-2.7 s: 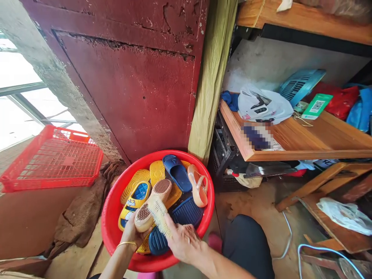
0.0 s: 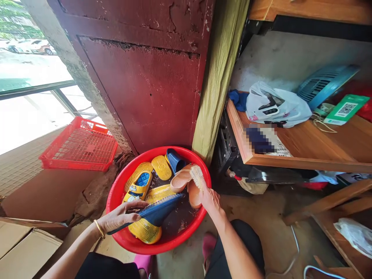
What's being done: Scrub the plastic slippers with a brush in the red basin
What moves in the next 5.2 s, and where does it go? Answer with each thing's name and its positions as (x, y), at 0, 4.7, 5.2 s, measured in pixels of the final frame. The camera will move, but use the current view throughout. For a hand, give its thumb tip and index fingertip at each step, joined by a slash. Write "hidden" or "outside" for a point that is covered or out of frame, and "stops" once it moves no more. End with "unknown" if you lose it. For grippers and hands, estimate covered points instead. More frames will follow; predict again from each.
cream scrub brush: (198, 178) (161, 207) (165, 219)
navy blue slide slipper: (151, 212) (144, 202) (146, 205)
left hand: (141, 217)/(150, 207) (149, 200)/(155, 197) unknown
right hand: (203, 192)/(203, 177) (167, 225)/(164, 209) (176, 238)/(171, 220)

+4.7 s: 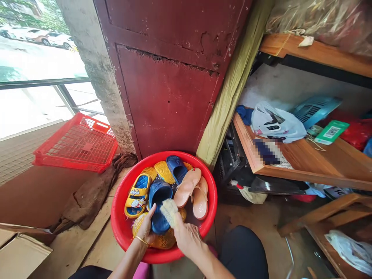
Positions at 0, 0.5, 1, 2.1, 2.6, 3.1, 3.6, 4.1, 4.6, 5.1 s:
cream scrub brush: (171, 212) (176, 226) (185, 184) (186, 188) (178, 185) (205, 175) (220, 170) (194, 184) (180, 198) (182, 198)
navy blue slide slipper: (159, 206) (161, 209) (163, 212) hidden (165, 213) (184, 197) (198, 186) (198, 182) stops
yellow cartoon slipper with blue insole: (180, 212) (180, 212) (180, 212) (180, 212) (180, 212) (180, 212) (180, 212) (180, 212) (180, 212) (173, 200)
right hand: (178, 231)/(174, 215) (188, 246)/(182, 226) (191, 200)/(189, 185) (194, 207)/(193, 190) (189, 203)/(185, 190) (210, 191)/(208, 177) (223, 185)/(225, 172) (202, 201)/(200, 185) (189, 209)/(184, 197) unknown

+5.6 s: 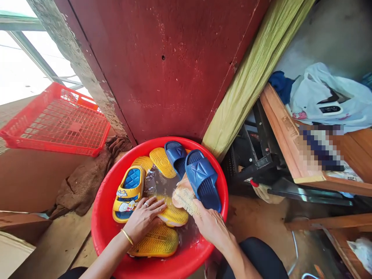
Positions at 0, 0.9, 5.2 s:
cream scrub brush: (186, 201) (192, 200) (177, 196)
yellow cartoon slipper with blue insole: (169, 212) (170, 197) (158, 232)
left hand: (159, 219)/(167, 208) (162, 216)/(171, 206) (159, 228)/(161, 226)
right hand: (197, 214)/(192, 200) (202, 216)/(198, 196) (182, 220)/(183, 201)

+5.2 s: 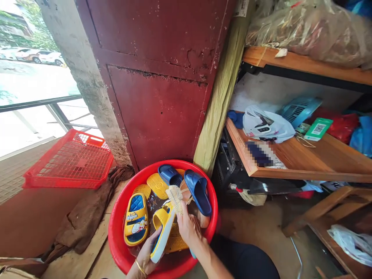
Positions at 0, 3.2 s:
yellow cartoon slipper with blue insole: (163, 230) (181, 183)
large yellow slipper: (174, 240) (170, 230)
left hand: (164, 228)/(166, 228) (164, 239)/(161, 229)

